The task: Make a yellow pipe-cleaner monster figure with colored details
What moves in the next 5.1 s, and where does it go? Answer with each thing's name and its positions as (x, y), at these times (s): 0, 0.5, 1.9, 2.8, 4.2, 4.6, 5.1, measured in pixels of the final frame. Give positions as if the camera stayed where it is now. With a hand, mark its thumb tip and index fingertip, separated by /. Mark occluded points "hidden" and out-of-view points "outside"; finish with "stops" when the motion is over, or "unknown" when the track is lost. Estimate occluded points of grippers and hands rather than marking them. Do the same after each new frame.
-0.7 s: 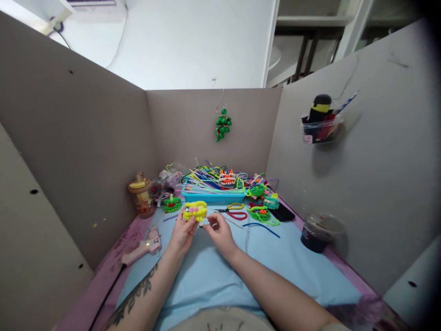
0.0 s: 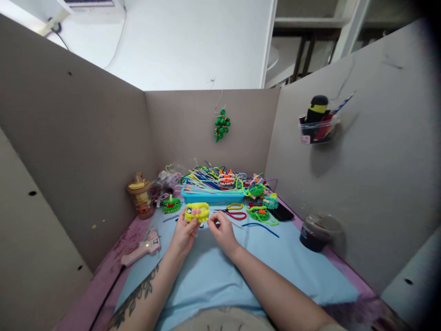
yellow pipe-cleaner monster figure: (197, 212) (202, 216) (203, 213) (201, 217) (208, 238) stops
left hand: (198, 218)/(191, 206) (205, 227)/(197, 206) (200, 220)/(195, 207) (204, 228)/(198, 207) (209, 235)/(211, 238) (208, 235)/(209, 228) (210, 238)/(206, 235)
right hand: (210, 221)/(211, 225) (214, 216)/(216, 216) (217, 216)/(218, 217) (214, 217)/(217, 218) (213, 228)/(212, 231) (211, 226)/(210, 226) (211, 227)/(207, 230)

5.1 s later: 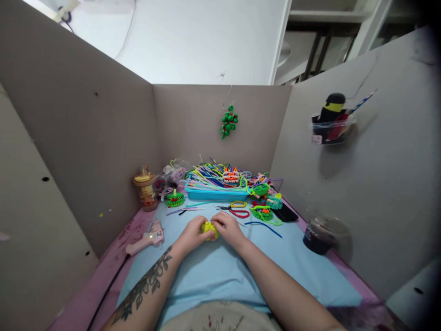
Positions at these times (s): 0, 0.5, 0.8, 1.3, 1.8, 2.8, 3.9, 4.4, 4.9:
yellow pipe-cleaner monster figure: (210, 230) (210, 230) (208, 229) (209, 227) (208, 228) (206, 214) stops
left hand: (212, 233)/(209, 230) (213, 235)/(209, 226) (213, 234)/(208, 224) (212, 232)/(207, 222) (213, 234)/(209, 223) (200, 213)/(198, 207) (205, 221)/(200, 208) (206, 222)/(199, 209) (208, 225)/(201, 209)
right hand: (214, 222)/(210, 225) (213, 224)/(212, 229) (214, 223)/(213, 227) (217, 223)/(212, 220) (213, 224)/(211, 225) (214, 219)/(214, 214) (212, 220)/(215, 210) stops

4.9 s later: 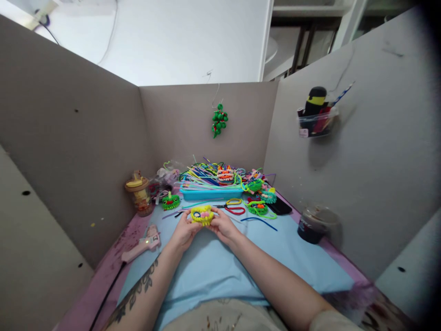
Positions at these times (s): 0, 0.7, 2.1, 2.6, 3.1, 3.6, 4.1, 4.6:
left hand: (204, 225)/(196, 211) (202, 226)/(196, 206) (203, 225)/(197, 205) (204, 220)/(192, 205) (196, 214)/(190, 205) stops
right hand: (210, 224)/(210, 209) (208, 220)/(206, 211) (207, 219)/(205, 209) (207, 219)/(206, 211) (208, 217)/(212, 206) stops

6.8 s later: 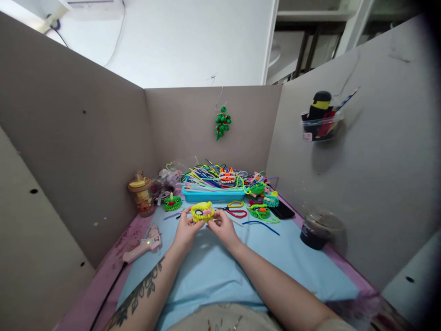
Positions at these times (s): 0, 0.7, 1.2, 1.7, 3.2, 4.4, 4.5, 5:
yellow pipe-cleaner monster figure: (203, 212) (200, 212) (200, 211) (200, 211) (198, 209) (120, 192) (113, 195) (103, 197)
pink hot glue gun: (145, 246) (145, 246) (145, 246) (145, 246) (145, 246) (145, 246) (145, 246) (165, 229)
left hand: (205, 221)/(194, 208) (204, 220)/(193, 209) (202, 219)/(194, 210) (202, 219)/(194, 209) (198, 216)/(193, 207) (122, 203)/(113, 195) (114, 206)/(105, 198) (95, 213)/(88, 200)
right hand: (209, 221)/(212, 218) (211, 220)/(211, 222) (210, 219)/(211, 220) (213, 218)/(211, 219) (213, 214)/(215, 213) (164, 271)/(162, 267) (140, 283)/(142, 274) unknown

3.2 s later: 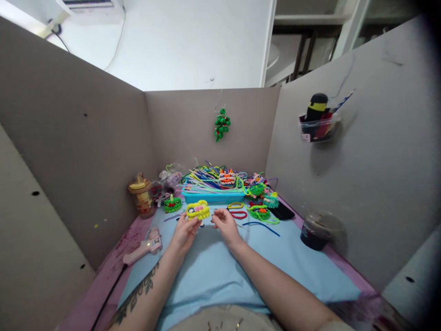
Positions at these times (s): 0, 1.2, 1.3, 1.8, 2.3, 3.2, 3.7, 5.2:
yellow pipe-cleaner monster figure: (198, 211) (121, 194) (113, 197) (104, 199) (135, 202) (168, 212) (169, 212) (178, 214)
pink hot glue gun: (145, 248) (145, 248) (145, 248) (165, 231) (185, 214) (199, 207) (200, 209) (205, 219)
left hand: (199, 218)/(193, 209) (123, 204)/(114, 197) (115, 207)/(106, 200) (95, 215)/(89, 202) (133, 212)/(128, 209) (170, 220)/(165, 213) (169, 220)/(165, 215) (176, 221)/(175, 210)
right hand: (213, 216)/(215, 214) (164, 273)/(162, 269) (141, 285)/(142, 276) unknown

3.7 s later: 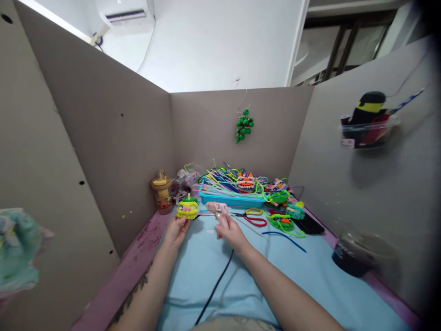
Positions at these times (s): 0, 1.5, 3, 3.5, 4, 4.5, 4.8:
yellow pipe-cleaner monster figure: (187, 210) (197, 213) (160, 190) (224, 169) (217, 188) (202, 209) (202, 209)
pink hot glue gun: (219, 211) (224, 222) (211, 225) (185, 230) (157, 234) stops
left hand: (187, 217)/(184, 212) (195, 220)/(194, 209) (159, 201)/(155, 191) (226, 177)/(216, 164) (216, 198)/(211, 188) (201, 215)/(197, 209) (201, 216)/(198, 210)
right hand: (216, 227)/(215, 219) (214, 230)/(218, 231) (207, 229)/(206, 224) unknown

